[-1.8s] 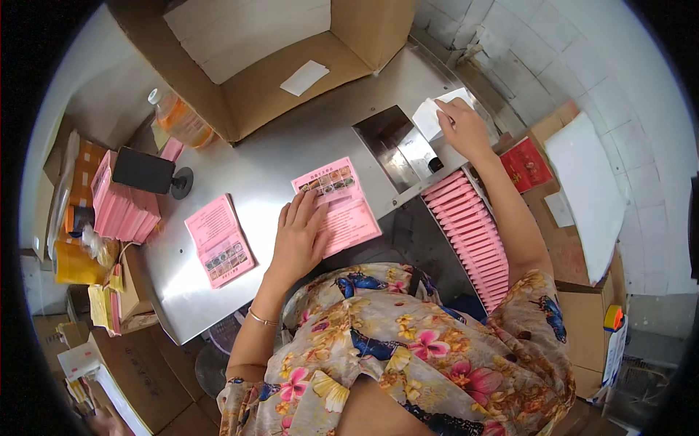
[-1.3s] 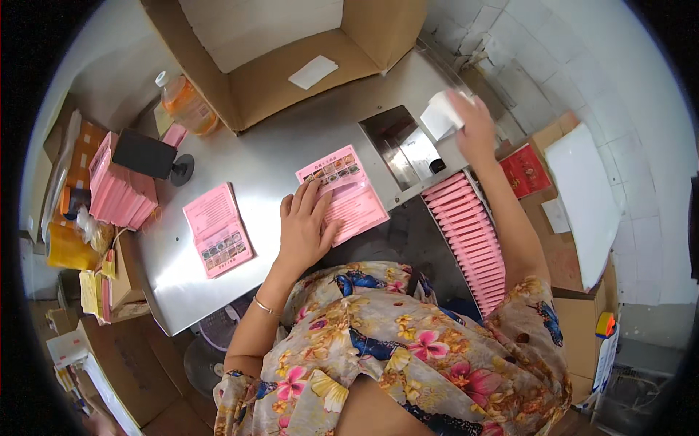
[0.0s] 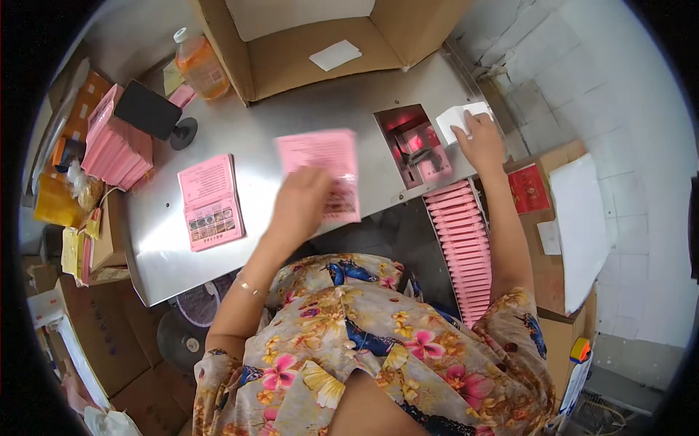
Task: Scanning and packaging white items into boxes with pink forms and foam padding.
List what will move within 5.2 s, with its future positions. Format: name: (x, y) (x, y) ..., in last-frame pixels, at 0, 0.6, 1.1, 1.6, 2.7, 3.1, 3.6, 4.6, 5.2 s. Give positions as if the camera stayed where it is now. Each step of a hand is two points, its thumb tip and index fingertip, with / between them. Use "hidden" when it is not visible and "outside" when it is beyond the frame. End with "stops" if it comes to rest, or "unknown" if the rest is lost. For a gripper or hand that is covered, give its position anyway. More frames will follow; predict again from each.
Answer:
pink printed tissue pouch: (321, 178) (339, 184) (340, 164) (335, 164) (337, 179) (337, 184) (352, 173) (423, 157) hidden
pink printed tissue pouch: (211, 203) (211, 203) (211, 203) (211, 203) (211, 203) (211, 203) (211, 203) (240, 188) (325, 179)
bunch of white tissues: (466, 119) (472, 110) (351, 162) (377, 182) hidden hidden hidden hidden hidden
bunch of white tissues: hidden (462, 120) (462, 120) (462, 120) (464, 126) (461, 125) (426, 153) hidden hidden
left hand: (320, 192)/(323, 186) (323, 202)/(324, 178) (358, 194)/(344, 152) (342, 196)/(331, 161) (349, 182)/(346, 168) (334, 206)/(339, 186) (341, 195)/(337, 165) (250, 193)/(247, 187) (321, 203)/(323, 175)
right hand: (461, 124)/(466, 114) (471, 127)/(469, 103) (362, 172)/(343, 160) (387, 181)/(374, 164) (452, 131)/(455, 122) (453, 127)/(456, 116) (430, 157)/(417, 137) (449, 132)/(449, 116) (470, 132)/(471, 110)

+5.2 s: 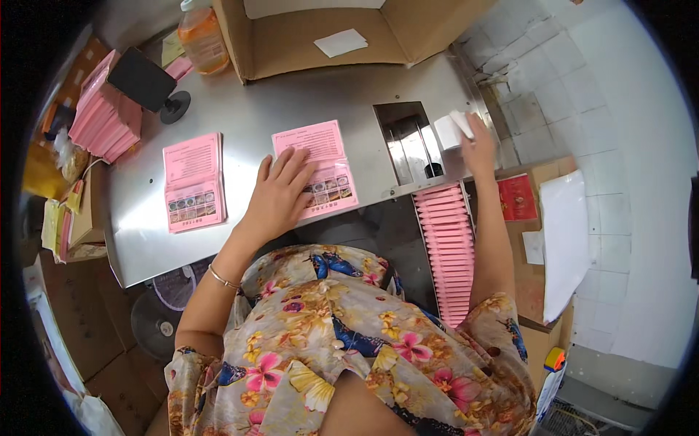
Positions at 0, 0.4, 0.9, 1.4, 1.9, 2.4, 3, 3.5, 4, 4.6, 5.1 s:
pink printed tissue pouch: (315, 169) (341, 158) (341, 161) (325, 145) (328, 177) (333, 180) (341, 149) (401, 153) (420, 154) hidden hidden
pink printed tissue pouch: (194, 182) (194, 182) (194, 182) (194, 182) (194, 182) (194, 182) (194, 182) (192, 181) (321, 178) (321, 173) (319, 171)
bunch of white tissues: (462, 124) (375, 175) (366, 179) (348, 140) hidden hidden hidden hidden hidden hidden hidden
left hand: (307, 193)/(312, 164) (342, 185)/(339, 150) (343, 189)/(340, 153) (341, 173)/(334, 132) (332, 180)/(333, 168) (321, 200)/(319, 169) (358, 187)/(368, 143) (194, 191)/(194, 182) (331, 189)/(332, 182) (316, 195)/(317, 168) (325, 189)/(321, 161)
right hand: (463, 135)/(467, 114) (387, 174)/(374, 153) (376, 178)/(367, 157) (349, 163)/(335, 146) (449, 137)/(452, 127) (463, 138)/(461, 119) (343, 150)/(332, 134) (417, 163)/(409, 150) (447, 140)/(453, 128) (451, 139)/(452, 134) (450, 136)/(453, 122)

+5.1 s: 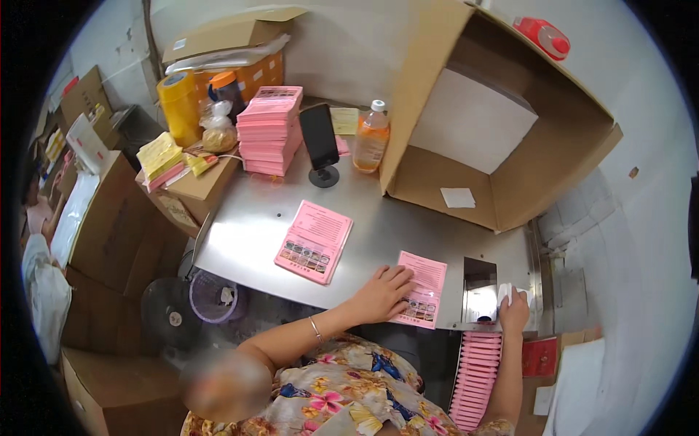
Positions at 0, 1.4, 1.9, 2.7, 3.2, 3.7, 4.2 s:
pink printed tissue pouch: (417, 290) (418, 285) (419, 291) (430, 276) (430, 266) (435, 255) (437, 257)
left hand: (405, 305)/(413, 284) (415, 294)/(419, 277) (412, 303)/(414, 285) (435, 307)/(448, 270) (437, 296)/(444, 264) (419, 303)/(428, 281) (414, 304)/(431, 280)
right hand: (506, 298)/(513, 287) (510, 286)/(516, 278) (508, 297)/(523, 277) (426, 281)/(424, 269) (432, 283)/(431, 271) (433, 272)/(432, 251) (438, 262)/(436, 249)

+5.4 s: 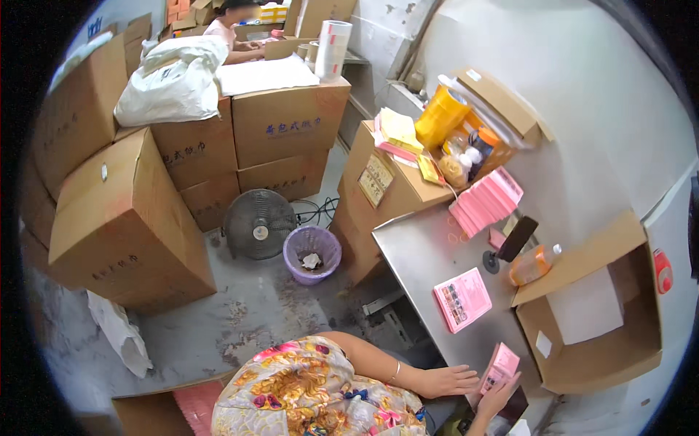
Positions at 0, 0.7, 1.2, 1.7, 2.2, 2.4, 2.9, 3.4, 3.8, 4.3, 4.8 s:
pink printed tissue pouch: (499, 371) (492, 374) (494, 374) (495, 368) (502, 372) (501, 372) (503, 372) (487, 382) (494, 386) (497, 397) (505, 424)
bunch of white tissues: (519, 428) (519, 428) (519, 428) (519, 428) (519, 428) (516, 435) (513, 431) (522, 420) (485, 393) hidden hidden
left hand: (446, 394)/(475, 387) (454, 418)/(464, 413) (474, 408)/(495, 398) (458, 406)/(488, 392) (457, 402)/(483, 397) (459, 403)/(484, 398) (488, 373)/(503, 369) (467, 379)/(485, 373) (472, 396)/(498, 380) (479, 391)/(504, 376) (473, 389)/(487, 384)
right hand: (503, 379)/(520, 371) (488, 378)/(486, 369) (518, 386)/(524, 377) (498, 407)/(503, 398) (516, 434)/(523, 430) (511, 429)/(519, 427) (510, 432)/(522, 426) (515, 425)/(530, 412) (480, 403)/(489, 389) (495, 401)/(495, 394) (482, 428)/(490, 418)

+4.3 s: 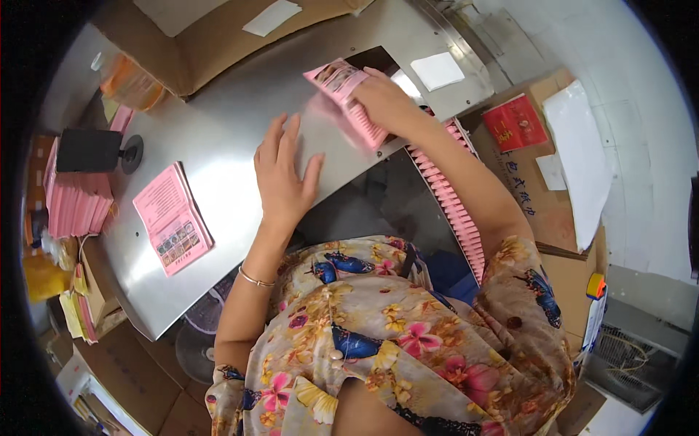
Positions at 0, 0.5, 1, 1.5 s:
pink printed tissue pouch: (349, 102) (405, 105) hidden hidden
left hand: (321, 159)/(299, 118) (316, 166)/(311, 142) (310, 158)/(309, 137) (307, 154)/(305, 135)
right hand: (355, 105)/(344, 100) (396, 149)/(382, 132) (340, 252)/(322, 237) (334, 271)/(322, 260)

